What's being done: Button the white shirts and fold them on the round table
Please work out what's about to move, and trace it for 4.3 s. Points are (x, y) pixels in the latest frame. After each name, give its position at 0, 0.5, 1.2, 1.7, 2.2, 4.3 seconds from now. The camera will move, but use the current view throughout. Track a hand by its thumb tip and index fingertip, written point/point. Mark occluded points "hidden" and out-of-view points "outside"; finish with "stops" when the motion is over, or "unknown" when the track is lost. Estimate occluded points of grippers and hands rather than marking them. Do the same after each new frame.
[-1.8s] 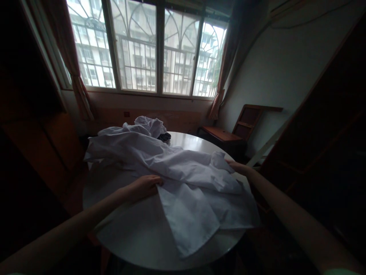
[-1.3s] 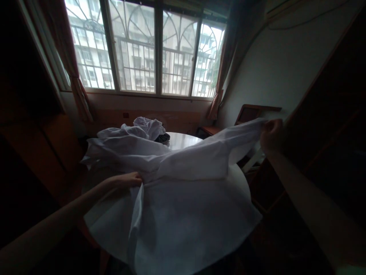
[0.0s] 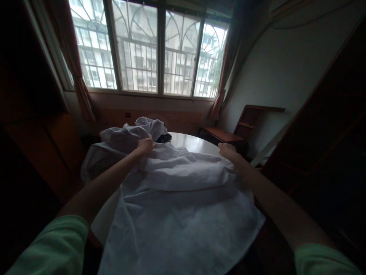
left hand: (156, 144)/(151, 138) (158, 144)/(154, 143) (187, 164)/(186, 160) (215, 194)/(214, 195) (229, 240)/(229, 246) (170, 165)/(170, 158)
right hand: (219, 152)/(218, 150) (211, 169)/(210, 169) (202, 163)/(200, 159) (201, 164)/(200, 162) (205, 166)/(201, 164) (189, 167)/(191, 160)

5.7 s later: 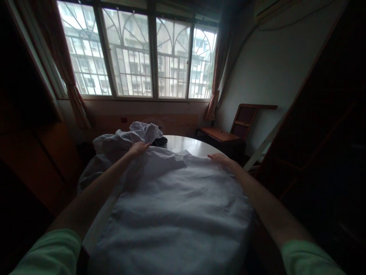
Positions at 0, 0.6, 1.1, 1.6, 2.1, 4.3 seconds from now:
white shirt: (174, 202) (180, 202) (177, 200) (179, 203) (181, 203) (181, 206)
left hand: (151, 145)/(145, 152) (170, 151)/(165, 155) (166, 145)/(168, 144) (162, 145)/(160, 146) (206, 155)/(204, 153) (196, 178)/(197, 174)
right hand: (209, 157)/(212, 162) (194, 154)/(197, 159) (198, 157)/(201, 157) (207, 151)/(210, 152) (204, 154)/(205, 155) (201, 163)/(200, 159)

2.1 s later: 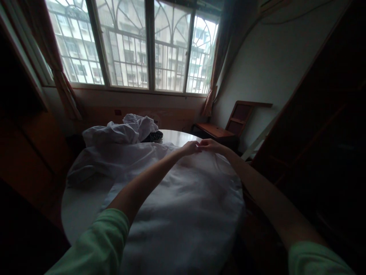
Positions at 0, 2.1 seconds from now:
left hand: (201, 150)/(199, 148) (190, 173)/(191, 168)
right hand: (199, 149)/(200, 150) (195, 158)/(195, 154)

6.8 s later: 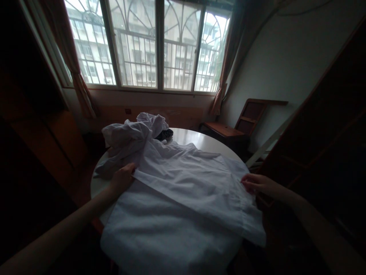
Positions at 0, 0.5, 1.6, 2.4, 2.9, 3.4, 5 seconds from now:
left hand: (132, 174)/(134, 173) (134, 173)/(136, 173) (139, 169)/(141, 170) (142, 169)/(148, 164) (144, 167)/(150, 161) unknown

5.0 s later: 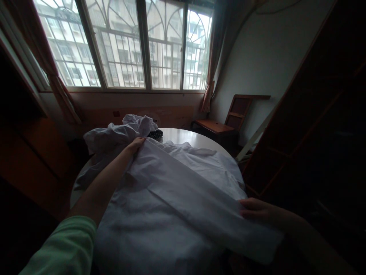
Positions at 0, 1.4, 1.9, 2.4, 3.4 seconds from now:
white shirt: (172, 199) (176, 197) (168, 196) (166, 196) (164, 195)
left hand: (147, 138)/(147, 142) (166, 154)/(167, 147) (168, 158)/(170, 153) (158, 170)/(162, 166) (160, 161)/(163, 156)
right hand: (238, 210)/(235, 214) (208, 177)/(206, 169) (210, 173)/(208, 167) (211, 172)/(208, 167) (211, 161)/(209, 162)

